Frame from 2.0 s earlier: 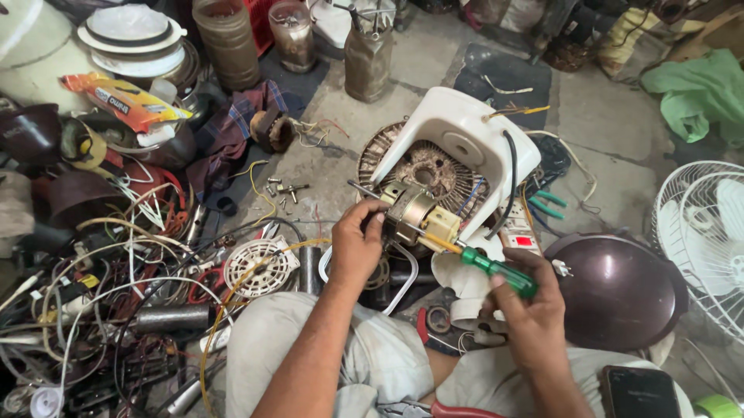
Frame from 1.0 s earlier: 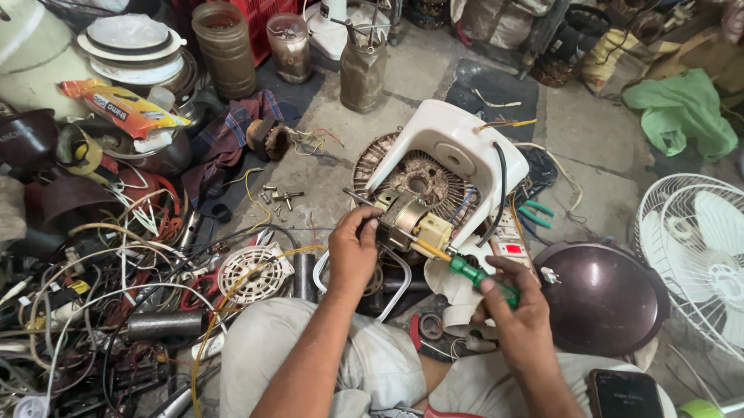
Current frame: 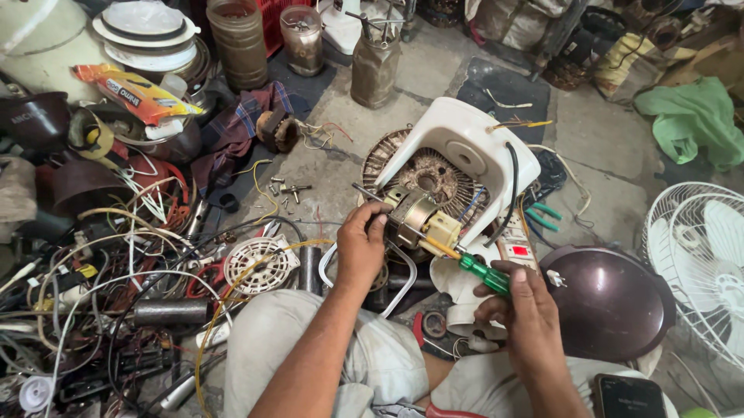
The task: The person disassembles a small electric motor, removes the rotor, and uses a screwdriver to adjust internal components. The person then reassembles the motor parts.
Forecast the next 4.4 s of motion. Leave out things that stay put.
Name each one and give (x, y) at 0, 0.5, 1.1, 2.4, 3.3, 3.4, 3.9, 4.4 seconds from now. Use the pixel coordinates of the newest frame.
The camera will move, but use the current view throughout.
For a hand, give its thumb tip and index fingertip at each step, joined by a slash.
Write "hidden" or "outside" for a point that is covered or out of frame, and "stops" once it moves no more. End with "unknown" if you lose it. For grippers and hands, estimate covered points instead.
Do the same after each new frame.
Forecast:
small metal electric motor with cream gearbox: (415, 217) (415, 215) (411, 216) (411, 216) (413, 212) (413, 210) (401, 207) (405, 216)
green-handled screwdriver with yellow sleeve: (468, 262) (465, 267) (463, 263) (456, 267) (434, 240) (423, 235) (412, 234) (438, 225)
left hand: (382, 216)/(385, 206) (382, 215)/(385, 206) (378, 212)/(380, 204) (373, 227)/(376, 215) (398, 229)/(384, 213) (398, 229)/(386, 214) (394, 229)/(380, 204) (374, 221)/(371, 206)
right hand: (518, 274)/(496, 264) (504, 277)/(496, 261) (498, 280)/(497, 265) (473, 282)/(475, 263) (431, 260)/(446, 238) (420, 249)/(432, 226) (413, 243)/(411, 221) (423, 219)/(434, 217)

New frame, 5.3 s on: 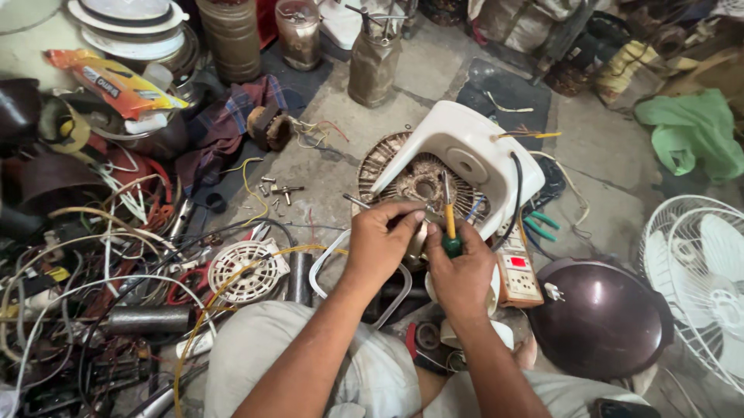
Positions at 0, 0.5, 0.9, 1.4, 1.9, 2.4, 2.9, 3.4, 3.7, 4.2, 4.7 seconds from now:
green-handled screwdriver with yellow sleeve: (451, 238) (455, 240) (459, 242) (456, 246) (455, 249) (456, 249) (461, 250) (466, 246) (467, 243) (460, 240) (475, 245)
long thin motor bolt: hidden hidden hidden hidden hidden hidden (423, 240) (425, 242) (425, 240) (366, 222) (311, 206)
left hand: (419, 214)/(421, 205) (418, 220)/(419, 212) (416, 227)/(416, 224) (410, 232)/(411, 233) (411, 236)/(414, 233) (411, 239)/(414, 231) (414, 243)/(415, 236) (417, 247)/(419, 237) (413, 241)/(414, 233) (284, 193)/(274, 195) (431, 201)/(430, 186)
right hand: (431, 226)/(440, 226) (431, 228)/(437, 231) (431, 231)/(435, 230) (428, 236)/(431, 237) (425, 245)/(430, 241) (428, 237)/(432, 240) (431, 242)/(438, 221) (437, 236)/(439, 222) (439, 231)/(441, 218) (435, 228)/(437, 214) (451, 233)/(449, 219)

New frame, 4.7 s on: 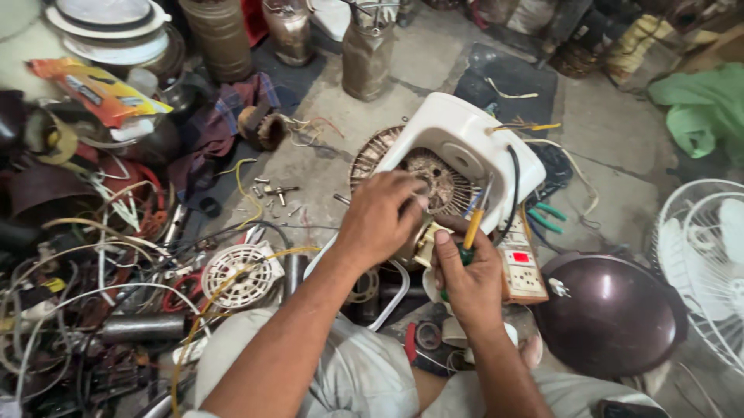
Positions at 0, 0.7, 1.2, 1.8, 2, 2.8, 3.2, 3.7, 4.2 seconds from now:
green-handled screwdriver with yellow sleeve: (467, 248) (493, 250) (486, 256) (481, 261) (481, 257) (490, 253) stops
left hand: (420, 203)/(419, 187) (404, 195)/(404, 193) stops
right hand: (441, 236)/(440, 221) (497, 264)/(503, 245) (492, 269)/(493, 254) (499, 261)/(485, 268) (490, 262)/(475, 249) (537, 257)/(525, 252) (527, 257)/(529, 249) (525, 264)/(524, 253) (528, 263)/(522, 254)

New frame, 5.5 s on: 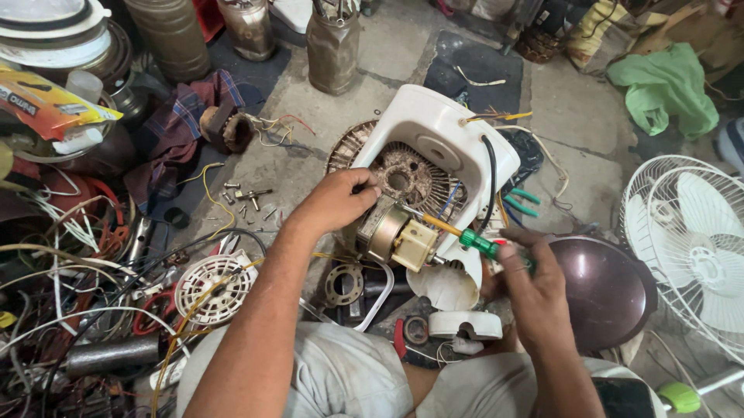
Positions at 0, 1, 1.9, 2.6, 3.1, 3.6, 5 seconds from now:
green-handled screwdriver with yellow sleeve: (468, 238) (463, 243) (460, 229) (458, 231) (469, 228) (462, 228) (461, 213)
left hand: (379, 192)/(377, 188) (375, 193)/(374, 192) (373, 191)/(371, 190) (372, 189)/(370, 185) (381, 182)/(372, 179) (380, 183)/(382, 170) (387, 188)/(389, 175)
right hand: (503, 254)/(503, 237) (479, 264)/(479, 236) (439, 229)/(446, 220) (442, 226)/(434, 209) (447, 222)/(454, 208) (429, 211)/(436, 210) (440, 175)/(425, 183)

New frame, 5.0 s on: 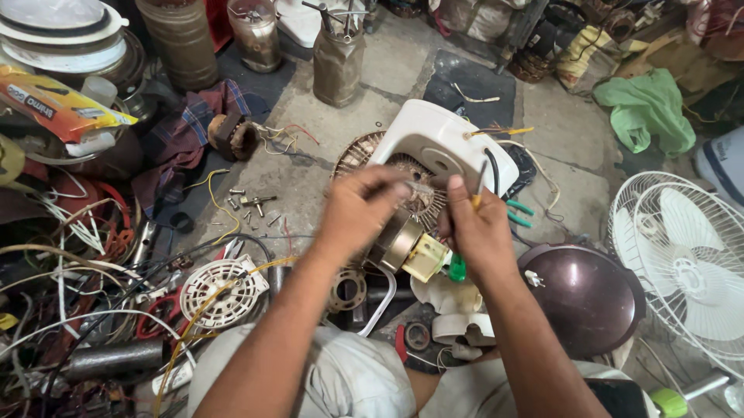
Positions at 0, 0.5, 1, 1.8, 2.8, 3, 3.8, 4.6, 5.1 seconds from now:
small metal electric motor with cream gearbox: (400, 242) (400, 242) (393, 236) (395, 215) (412, 229) (414, 227) (416, 226) (412, 222) (404, 223)
green-handled screwdriver with yellow sleeve: (471, 218) (479, 291) (450, 276) (447, 286) (457, 329) (452, 297) (445, 292) (447, 288) (442, 287)
left hand: (400, 194)/(402, 182) (256, 202)/(245, 204) (356, 205)/(349, 220) (392, 212)/(375, 184) (383, 215)/(377, 198) (383, 213)/(380, 197) (388, 206)/(384, 193) (390, 207)/(380, 195) (385, 204)/(369, 195)
right hand: (452, 183)/(436, 190) (448, 281)/(471, 244) (408, 277)/(427, 219) (435, 216)/(414, 252) (449, 354)/(459, 323) (449, 316)/(455, 285) (443, 308)/(444, 282) (454, 288)/(446, 292) (439, 295)/(447, 281)

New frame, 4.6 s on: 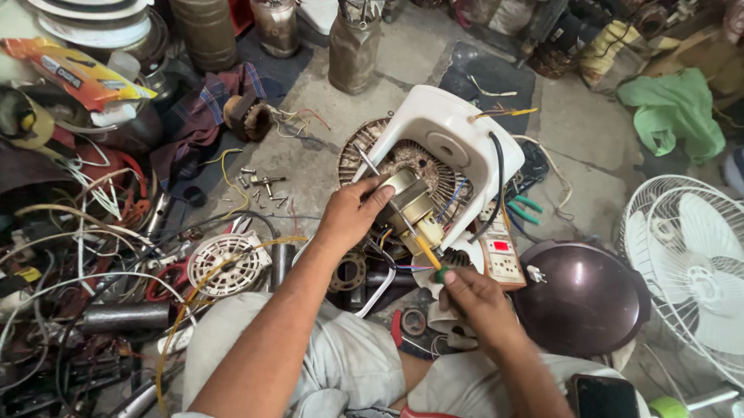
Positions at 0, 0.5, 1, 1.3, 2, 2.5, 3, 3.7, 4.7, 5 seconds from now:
green-handled screwdriver with yellow sleeve: (443, 274) (438, 272) (434, 272) (439, 271) (433, 268) (438, 266) (432, 263) (435, 270) (412, 240) (401, 249)
left hand: (391, 190)/(382, 179) (386, 186)/(371, 178) (381, 194)/(385, 188) (379, 198)/(387, 189) (379, 202)/(385, 188) (381, 201)/(386, 189) (381, 200)/(386, 190) (380, 196)/(377, 193) (387, 207)/(390, 195) (387, 207)/(390, 194)
right hand: (449, 273)/(442, 278) (434, 280)/(443, 267) (429, 283)/(435, 261) (432, 276)/(430, 261) (420, 256)/(422, 260) (420, 249)/(427, 247) (418, 244)/(420, 247) (411, 245)/(420, 233) (391, 224)/(408, 210) (381, 234)/(393, 227)

